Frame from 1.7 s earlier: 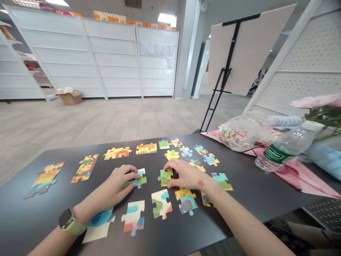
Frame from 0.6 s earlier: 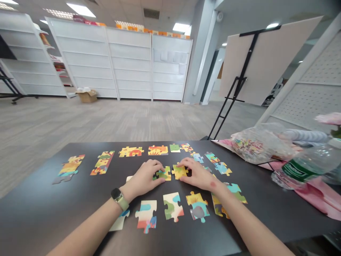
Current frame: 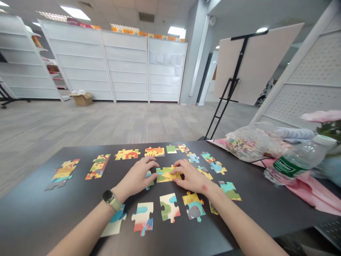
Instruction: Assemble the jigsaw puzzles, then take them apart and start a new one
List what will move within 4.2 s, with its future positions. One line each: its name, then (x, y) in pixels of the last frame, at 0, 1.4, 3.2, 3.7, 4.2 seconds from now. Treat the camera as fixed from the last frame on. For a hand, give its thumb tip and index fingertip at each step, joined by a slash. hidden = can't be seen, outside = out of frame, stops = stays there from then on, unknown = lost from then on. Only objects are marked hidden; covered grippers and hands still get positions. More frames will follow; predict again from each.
green and yellow puzzle piece: (163, 175) (166, 164) stops
mostly yellow puzzle piece: (174, 173) (177, 164) stops
yellow, teal and grey puzzle piece: (194, 206) (182, 221) (171, 242) (170, 245) hidden
left hand: (157, 173)/(159, 168) (132, 173)/(138, 174) unknown
right hand: (177, 178)/(171, 175) (194, 232)/(187, 221) (179, 255)/(172, 247) outside/(171, 249) (204, 181)/(203, 178)

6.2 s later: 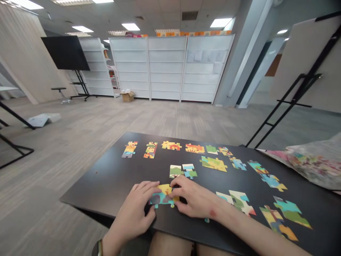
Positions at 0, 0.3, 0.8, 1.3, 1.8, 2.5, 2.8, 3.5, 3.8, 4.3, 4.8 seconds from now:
yellow, teal and grey puzzle piece: (158, 196) (154, 188) (126, 170) (120, 171) stops
yellow and dark blue puzzle piece: (170, 194) (163, 190) (136, 171) (132, 172) stops
cream puzzle piece with green treetop: (176, 171) (176, 171) (176, 171) (176, 170) (174, 177) (173, 179) stops
blue, green and cream puzzle piece: (189, 171) (189, 171) (189, 171) (189, 171) (189, 171) (186, 183) (184, 182) (183, 182) (187, 182) (192, 186) (191, 185)
left hand: (148, 208)/(162, 193) (150, 201)/(162, 190) (132, 177)/(132, 174) (190, 189)/(193, 174) (175, 197)/(183, 181) (170, 190)/(175, 180) stops
right hand: (178, 203)/(167, 202) (170, 202)/(159, 195) (193, 230)/(175, 227) (201, 212)/(193, 214) (200, 212)/(191, 213) (193, 191)/(185, 186) (190, 188)/(183, 187) (192, 188)/(185, 190) (195, 189)/(185, 174) (194, 173)/(198, 173) (198, 190)/(187, 180)

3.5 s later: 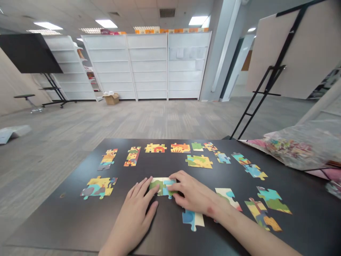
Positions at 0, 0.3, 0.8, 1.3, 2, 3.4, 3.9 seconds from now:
blue, green and cream puzzle piece: (169, 187) (173, 187) (179, 189) (177, 188) (170, 188) (217, 181) (217, 179)
left hand: (153, 200)/(161, 187) (153, 200)/(160, 186) (153, 200)/(160, 187) (152, 200)/(160, 188) (153, 201)/(161, 188) (150, 196)/(153, 182) (144, 190)/(141, 172)
right hand: (176, 194)/(169, 197) (180, 194)/(168, 179) (178, 175)/(183, 175) (183, 194)/(171, 185) (172, 196)/(166, 189) (217, 173)/(212, 171) (194, 150)/(195, 145)

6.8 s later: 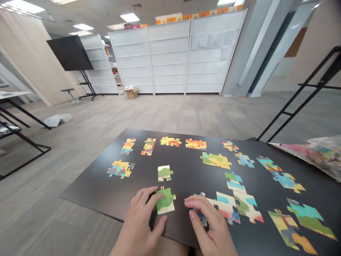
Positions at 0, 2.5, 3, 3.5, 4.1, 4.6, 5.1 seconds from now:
bright green puzzle piece: (166, 201) (208, 174) stops
orange and olive puzzle piece with tree trunk: (290, 232) (290, 232) (278, 227) (278, 236) (202, 210) (168, 195) (167, 194)
right hand: (193, 210)/(185, 209) outside/(340, 244) (289, 252)/(270, 226) outside/(279, 231) (207, 222)/(198, 204) (167, 208)/(164, 199) (189, 197)/(178, 180)

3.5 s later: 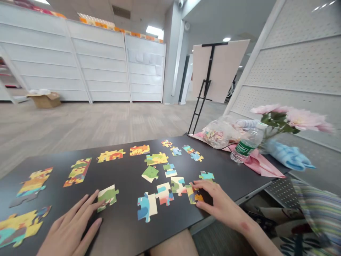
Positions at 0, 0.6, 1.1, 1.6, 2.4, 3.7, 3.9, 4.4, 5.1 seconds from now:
cream puzzle piece with green treetop: (107, 197) (109, 195) (108, 194) (105, 195) (96, 184) stops
orange and olive puzzle piece with tree trunk: (194, 193) (143, 208) (108, 216) (107, 216) (90, 205) stops
blue and cream puzzle piece: (147, 206) (147, 206) (147, 206) (147, 206) (147, 206) (142, 200) (141, 201) (141, 195) (148, 193)
cream, red and blue puzzle piece: (165, 193) (165, 193) (165, 193) (165, 193) (163, 193) (165, 194) (164, 194) (142, 206) (136, 219)
left hand: (97, 220)/(104, 201) (98, 216)/(106, 200) (95, 216)/(107, 197) (94, 211)/(101, 198) (83, 205)/(100, 194) (134, 215)/(138, 189) (131, 217)/(138, 188) (141, 222)/(142, 191) (138, 232)/(142, 214)
right hand: (199, 203)/(194, 190) (148, 215)/(139, 205) (108, 232)/(104, 223) (131, 203)/(118, 193) (166, 188)/(162, 185) (169, 201)/(163, 189) (168, 201)/(161, 190) (153, 200)/(145, 198) (158, 199)/(145, 192)

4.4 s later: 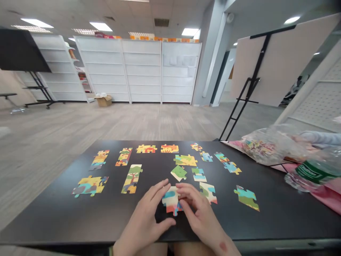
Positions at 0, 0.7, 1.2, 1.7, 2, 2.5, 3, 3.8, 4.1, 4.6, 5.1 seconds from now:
bright green puzzle piece: (179, 173) (179, 173) (179, 173) (179, 173) (179, 173) (179, 173) (179, 173) (178, 172) (188, 187) (181, 205) (175, 206)
blue and cream puzzle piece: (172, 191) (178, 191) (178, 196) (178, 197) (178, 198) (175, 201) (173, 201) (174, 200) (163, 181) (161, 175) (161, 175)
cream, red and blue puzzle piece: (173, 201) (165, 210) (161, 207) (158, 202) (158, 201) (161, 201) (161, 202) (160, 198) (151, 181) (148, 178) (148, 178)
cream, green and red puzzle piece: (208, 193) (208, 193) (208, 193) (208, 193) (208, 193) (208, 193) (208, 193) (208, 193) (208, 193) (206, 197) (197, 205)
left hand: (170, 215)/(172, 187) (166, 223)/(171, 209) (160, 214)/(167, 197) (154, 208)/(161, 191) (155, 207)/(161, 190) (155, 209)/(164, 193) (156, 210)/(167, 199) (170, 226)/(175, 211) (162, 196)/(162, 187) (174, 226)/(182, 215) (171, 219)/(174, 213)
right hand: (183, 200)/(175, 195) (186, 200)/(175, 189) (186, 208)/(176, 196) (186, 208)/(179, 204) (186, 209)/(178, 202) (184, 212)/(174, 206) (184, 211)/(173, 207) (188, 187)/(174, 175) (202, 208)/(185, 197) (217, 206)/(209, 194) (209, 212)/(199, 201)

